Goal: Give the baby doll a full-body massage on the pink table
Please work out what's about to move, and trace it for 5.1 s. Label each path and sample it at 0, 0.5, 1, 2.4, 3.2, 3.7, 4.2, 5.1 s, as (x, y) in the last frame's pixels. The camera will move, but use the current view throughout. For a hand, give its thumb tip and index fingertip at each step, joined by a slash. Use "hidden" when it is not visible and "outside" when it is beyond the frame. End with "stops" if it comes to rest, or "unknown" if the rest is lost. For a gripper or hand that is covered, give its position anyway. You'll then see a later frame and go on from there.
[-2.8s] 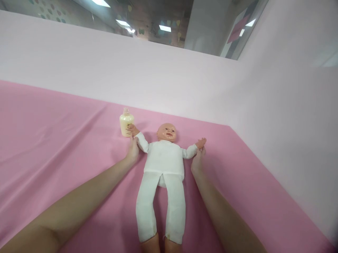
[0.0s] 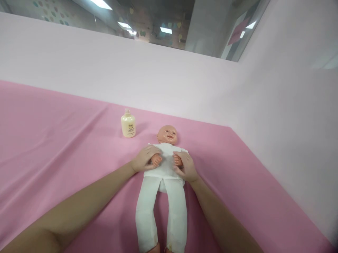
left hand: (159, 163)/(162, 155) (154, 146)/(151, 133) (150, 144)/(150, 137) (159, 162)/(157, 154) (151, 146)/(147, 133) (151, 146)/(150, 135) (150, 147)/(149, 138) (158, 156)/(159, 147)
right hand: (174, 165)/(172, 152) (183, 151)/(190, 139) unknown

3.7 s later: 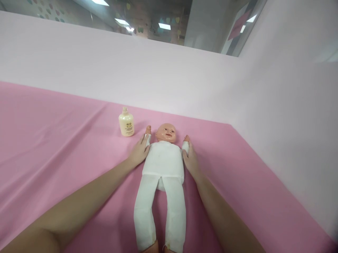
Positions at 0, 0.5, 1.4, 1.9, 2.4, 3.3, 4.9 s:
left hand: (149, 144)/(148, 133) (149, 144)/(148, 136) (156, 153)/(158, 144) (149, 143)/(151, 133) (149, 144)/(152, 139) (157, 156)/(159, 147) unknown
right hand: (184, 149)/(188, 139) (183, 150)/(187, 140) (178, 157)/(179, 144) (185, 148)/(187, 137) unknown

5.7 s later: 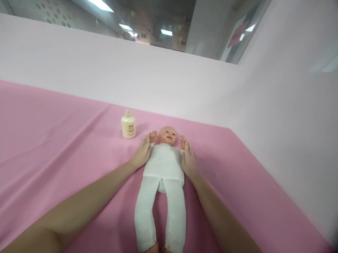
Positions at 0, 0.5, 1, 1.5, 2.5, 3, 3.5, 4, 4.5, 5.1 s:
left hand: (151, 146)/(150, 133) (150, 145)/(152, 136) (151, 145)/(152, 137) (154, 151)/(153, 139) (151, 145)/(155, 134) (151, 146)/(152, 137) (156, 151)/(151, 135) (160, 164)/(160, 158) (152, 146)/(151, 132) (151, 146)/(150, 137)
right hand: (183, 152)/(186, 140) (184, 152)/(186, 141) (184, 152)/(189, 140) (181, 155)/(190, 142) (183, 152)/(188, 139) (186, 150)/(186, 142) (186, 151)/(195, 140) (176, 164)/(175, 154) (184, 151)/(188, 139) (186, 150)/(184, 144)

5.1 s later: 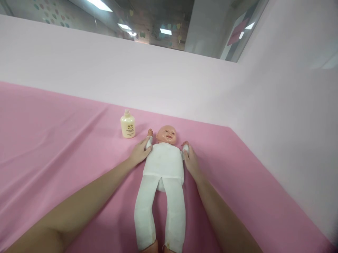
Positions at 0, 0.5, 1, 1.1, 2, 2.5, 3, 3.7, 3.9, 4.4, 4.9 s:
left hand: (151, 145)/(150, 136) (150, 146)/(149, 135) (161, 158)/(161, 154) (162, 161)/(161, 158) (150, 144)/(152, 133) (151, 144)/(152, 138) (150, 145)/(149, 133) (158, 160)/(156, 157) (158, 158)/(157, 155) (153, 146)/(150, 133) (150, 145)/(150, 136)
right hand: (186, 149)/(184, 143) (185, 151)/(185, 141) (178, 155)/(181, 143) (176, 157)/(176, 146) (182, 151)/(184, 139) (184, 153)/(183, 145) unknown

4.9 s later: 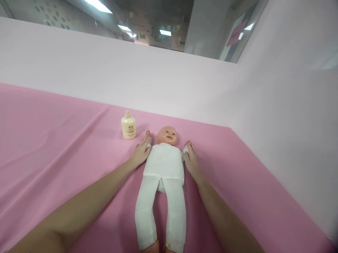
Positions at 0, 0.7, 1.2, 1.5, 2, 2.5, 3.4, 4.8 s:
left hand: (150, 146)/(150, 136) (152, 146)/(147, 132) (159, 161)/(157, 158) (159, 156)/(159, 146) (151, 146)/(151, 134) (152, 145)/(151, 138) (159, 160)/(159, 153) (128, 135)/(127, 136)
right hand: (186, 151)/(187, 141) (183, 152)/(193, 140) (175, 164)/(172, 155) (178, 158)/(182, 144) (183, 152)/(189, 139) unknown

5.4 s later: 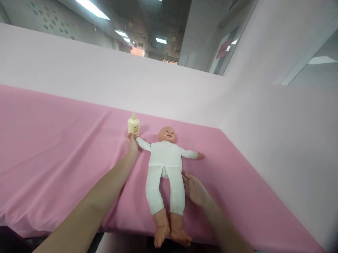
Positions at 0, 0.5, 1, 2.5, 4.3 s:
right hand: (186, 172)/(182, 175) (189, 218)/(171, 213) (184, 165)/(174, 168) unknown

